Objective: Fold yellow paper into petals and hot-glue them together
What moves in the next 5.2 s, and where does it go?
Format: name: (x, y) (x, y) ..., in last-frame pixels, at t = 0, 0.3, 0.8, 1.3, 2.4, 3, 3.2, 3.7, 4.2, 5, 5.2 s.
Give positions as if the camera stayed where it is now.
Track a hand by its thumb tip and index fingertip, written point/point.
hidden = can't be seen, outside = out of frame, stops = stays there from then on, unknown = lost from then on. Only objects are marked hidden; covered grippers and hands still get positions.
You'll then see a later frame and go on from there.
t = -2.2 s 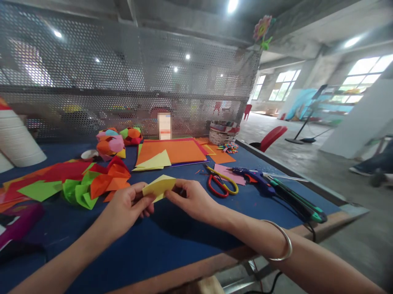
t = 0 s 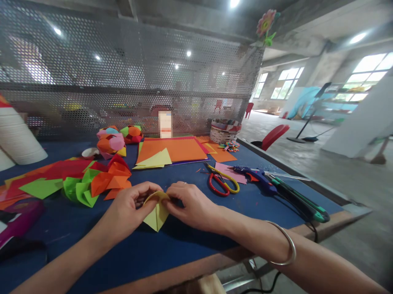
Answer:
folded yellow paper petal: (157, 212) (156, 211) (149, 199) (151, 202) (154, 200) (157, 197) (160, 201) (163, 191) (165, 191) (164, 192) (164, 194)
left hand: (164, 198)/(163, 197) (164, 199)/(160, 199) (160, 194)/(155, 190) (166, 205)/(159, 196) (163, 202)/(165, 194) (159, 197)/(158, 207) (157, 206)/(157, 213) (163, 194)/(156, 212) (160, 196)/(155, 212) (161, 200)/(157, 210) (160, 199)/(153, 212)
right hand: (167, 203)/(171, 209) (164, 201)/(167, 207) (174, 201)/(159, 194) (161, 205)/(161, 206) (162, 201)/(172, 211) (165, 199)/(173, 211) (168, 200)/(173, 210) (169, 191)/(176, 200) (176, 192)/(172, 198) (167, 196)/(166, 203) (169, 198)/(168, 204)

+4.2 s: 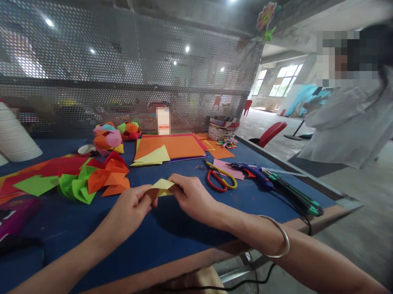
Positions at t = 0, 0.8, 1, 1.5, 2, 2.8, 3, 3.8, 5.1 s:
folded yellow paper petal: (162, 187) (162, 187) (162, 188) (162, 186) (166, 180) (156, 190) (159, 187) (153, 196) (158, 170)
left hand: (158, 192)/(153, 208) (158, 196)/(155, 206) (158, 195)/(151, 208) (154, 192)/(145, 207) (154, 187)/(141, 205) (158, 194)/(153, 206) (158, 190)/(154, 205) (159, 193)/(156, 208) (155, 187)/(129, 215)
right hand: (173, 188)/(169, 194) (165, 193)/(164, 199) (166, 194)/(165, 200) (173, 192)/(166, 197) (176, 189)/(172, 194) (162, 195)/(170, 206) (163, 196)/(167, 207) (164, 200)/(172, 209) (170, 173)/(177, 186)

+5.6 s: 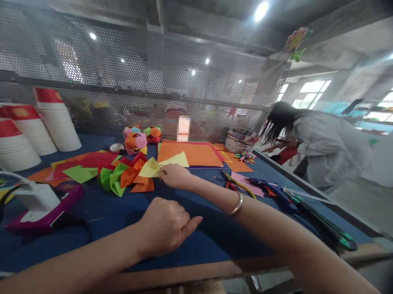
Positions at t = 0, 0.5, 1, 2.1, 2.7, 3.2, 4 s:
folded yellow paper petal: (150, 169) (136, 169) stops
yellow paper triangle: (177, 160) (177, 160) (175, 162) (175, 165) (167, 180) (172, 187) (171, 185)
left hand: (199, 217)/(182, 227) (188, 210)/(173, 223) (188, 207)/(172, 222) (173, 177)/(168, 182) (171, 170)/(172, 176) (186, 179)/(182, 183) (176, 182)/(173, 177)
right hand: (159, 172)/(162, 180) (144, 169)/(151, 175) (182, 157)/(185, 154) (184, 166)/(186, 169) (177, 181)/(177, 184) (173, 191)/(183, 193) (187, 186)/(192, 182)

